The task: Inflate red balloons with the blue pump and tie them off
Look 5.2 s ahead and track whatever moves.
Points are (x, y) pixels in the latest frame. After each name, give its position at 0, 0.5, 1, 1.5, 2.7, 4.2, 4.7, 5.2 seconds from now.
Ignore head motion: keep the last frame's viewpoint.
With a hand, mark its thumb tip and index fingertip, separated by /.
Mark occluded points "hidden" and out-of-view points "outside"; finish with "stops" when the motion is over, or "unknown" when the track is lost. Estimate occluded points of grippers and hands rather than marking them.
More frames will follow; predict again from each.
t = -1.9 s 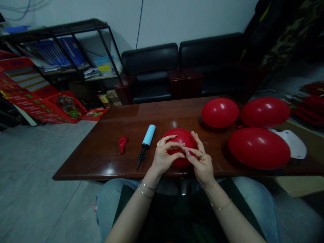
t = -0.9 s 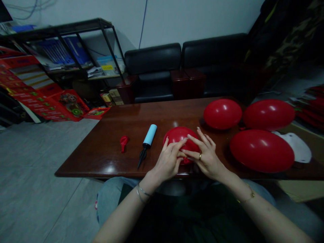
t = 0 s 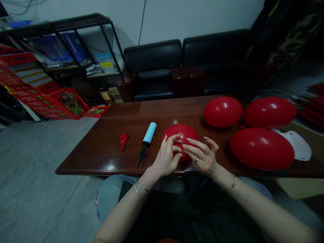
inflated red balloon: (181, 142) (182, 146) (184, 144) (182, 140) (188, 146) (206, 140) (216, 136) (218, 136)
left hand: (179, 154)/(184, 143) (179, 149)/(174, 140) (179, 148)/(179, 146) (182, 157)/(187, 158) (177, 172)/(185, 171) (201, 162)/(192, 128) (210, 156)/(201, 124) (213, 154)/(203, 124)
right hand: (190, 152)/(182, 152) (194, 150)/(188, 147) (190, 149)/(186, 143) (188, 156)/(198, 136) (188, 162)/(196, 132) (207, 157)/(222, 134) (219, 151)/(237, 130) (220, 150)/(238, 129)

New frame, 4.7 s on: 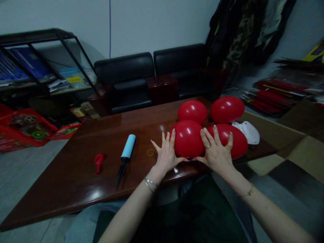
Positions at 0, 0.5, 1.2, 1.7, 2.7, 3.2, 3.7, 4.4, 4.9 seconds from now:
inflated red balloon: (188, 139) (191, 138) (196, 136) (198, 136) (197, 134) (197, 132) (196, 130) (192, 131) (196, 127)
inflated red balloon: (227, 140) (227, 140) (238, 138) (233, 134) (233, 133) stops
left hand: (188, 158)/(173, 130) (190, 156)/(176, 129) (193, 154)/(179, 128) (194, 153)/(182, 128) (195, 152)/(181, 126) (195, 149)/(182, 126) (194, 148)/(179, 125) (191, 148)/(175, 126) (197, 142)/(178, 123)
right hand: (193, 152)/(202, 130) (195, 151)/(204, 129) (206, 152)/(213, 129) (223, 152)/(235, 128) (226, 144)/(238, 121) (226, 145)/(235, 124) (227, 144)/(237, 123) (222, 144)/(234, 121) (225, 143)/(232, 125)

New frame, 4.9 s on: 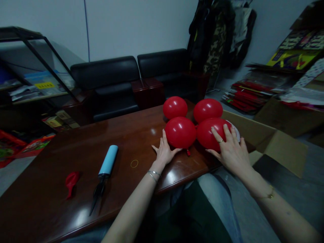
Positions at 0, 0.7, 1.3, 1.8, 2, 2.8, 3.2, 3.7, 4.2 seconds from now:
left hand: (182, 148)/(162, 129) (182, 144)/(168, 125) (180, 145)/(165, 127) (178, 146)/(162, 129) (177, 148)/(159, 128) unknown

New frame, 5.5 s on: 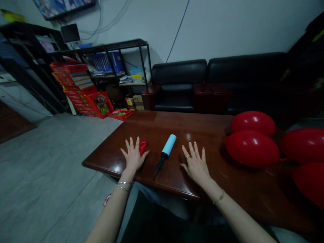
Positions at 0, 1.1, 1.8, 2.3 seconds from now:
uninflated red balloon: (143, 146) (142, 149) (147, 152) (148, 151)
left hand: (147, 151)/(138, 138) (141, 157)/(142, 157) (148, 158)/(148, 158) (149, 157)/(150, 156)
right hand: (182, 162)/(183, 146) (145, 163)/(146, 152) (152, 157)/(151, 158) (165, 154)/(159, 146)

